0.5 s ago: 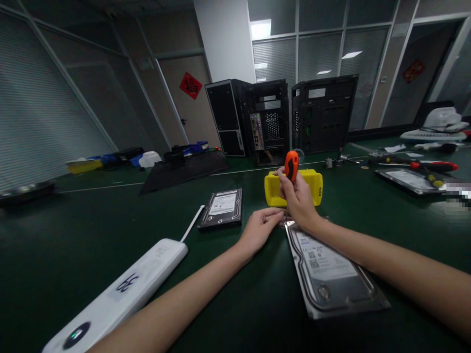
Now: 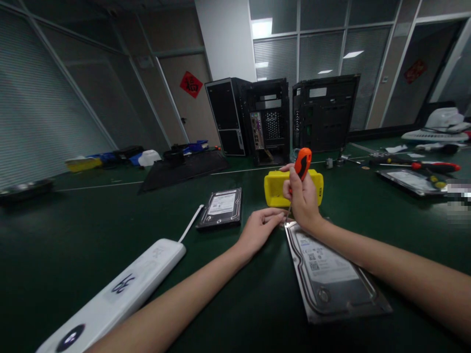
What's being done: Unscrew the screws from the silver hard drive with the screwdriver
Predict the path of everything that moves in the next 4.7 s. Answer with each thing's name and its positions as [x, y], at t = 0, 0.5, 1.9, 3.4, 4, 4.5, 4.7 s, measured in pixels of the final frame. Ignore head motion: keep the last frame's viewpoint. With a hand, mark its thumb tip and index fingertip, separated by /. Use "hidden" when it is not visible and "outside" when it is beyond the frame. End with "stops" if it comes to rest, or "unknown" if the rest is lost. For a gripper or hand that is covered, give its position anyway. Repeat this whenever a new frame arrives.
orange and black screwdriver: [297, 180] [296, 181] [284, 184] [281, 182] [284, 182] [288, 182] [288, 182]
right hand: [291, 174]/[282, 172] [289, 175]/[281, 173] [281, 181]/[276, 191] [277, 183]/[278, 183] [276, 183]/[278, 187] [274, 185]/[277, 194] [283, 181]/[274, 184]

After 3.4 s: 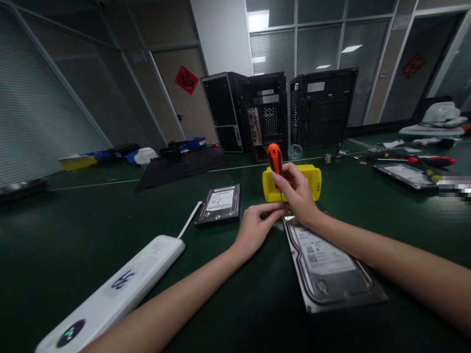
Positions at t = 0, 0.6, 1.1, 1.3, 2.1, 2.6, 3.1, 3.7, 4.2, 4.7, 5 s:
right hand: [274, 178]/[275, 178] [273, 178]/[276, 182] [271, 180]/[275, 189] [281, 175]/[272, 179] [273, 178]/[278, 182] [272, 182]/[271, 180] [279, 177]/[269, 178] [268, 182]/[278, 181] [272, 178]/[279, 182] [267, 183]/[278, 182] [276, 178]/[269, 178]

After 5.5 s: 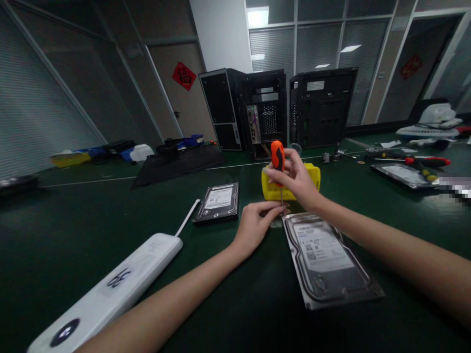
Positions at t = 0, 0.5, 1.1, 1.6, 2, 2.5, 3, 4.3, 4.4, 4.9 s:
left hand: [283, 208]/[289, 207] [287, 208]/[293, 205] [300, 230]/[298, 213] [300, 229]/[298, 214] [300, 229]/[297, 215] [300, 230]/[298, 215] [300, 229]/[298, 215] [300, 229]/[298, 214] [300, 229]/[297, 214] [298, 230]/[293, 204]
right hand: [268, 172]/[275, 157] [270, 163]/[263, 169] [263, 164]/[259, 164] [265, 157]/[258, 162] [266, 150]/[265, 164] [266, 148]/[267, 164] [262, 147]/[273, 166] [259, 155]/[268, 164] [265, 150]/[266, 161] [261, 155]/[276, 167]

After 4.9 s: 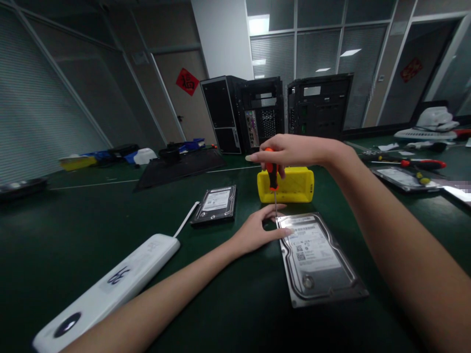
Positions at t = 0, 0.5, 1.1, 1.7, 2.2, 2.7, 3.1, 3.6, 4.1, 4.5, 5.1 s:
right hand: [253, 160]/[268, 172] [253, 165]/[259, 176] [255, 154]/[261, 170] [253, 165]/[263, 178] [259, 152]/[264, 168] [256, 160]/[259, 171] [259, 162]/[255, 167] [252, 159]/[264, 168] [251, 158]/[267, 169] [253, 155]/[256, 170] [254, 156]/[257, 164]

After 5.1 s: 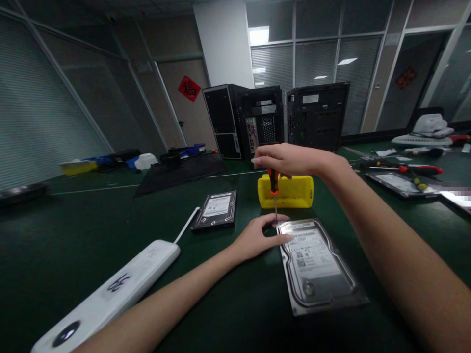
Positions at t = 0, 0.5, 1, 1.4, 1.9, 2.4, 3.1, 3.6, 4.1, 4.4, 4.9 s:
right hand: [255, 163]/[258, 170] [257, 171]/[257, 173] [255, 167]/[247, 170] [253, 169]/[264, 177] [258, 169]/[268, 175] [254, 167]/[267, 176] [266, 159]/[270, 171] [260, 159]/[269, 172] [256, 164]/[266, 174] [268, 162]/[275, 175] [258, 169]/[270, 176]

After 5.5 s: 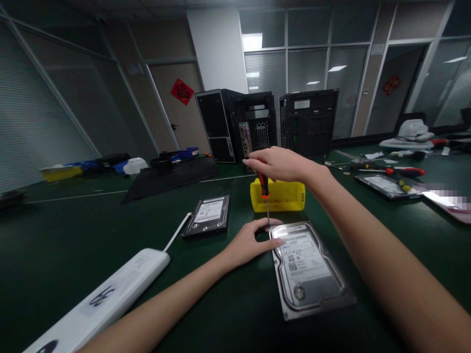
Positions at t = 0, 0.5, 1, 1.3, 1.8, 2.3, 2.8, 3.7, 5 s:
right hand: [248, 165]/[257, 173] [243, 170]/[252, 177] [242, 167]/[237, 161] [241, 163]/[250, 176] [241, 169]/[243, 169] [245, 169]/[253, 177] [241, 171]/[254, 179] [244, 168]/[264, 180] [243, 170]/[255, 181]

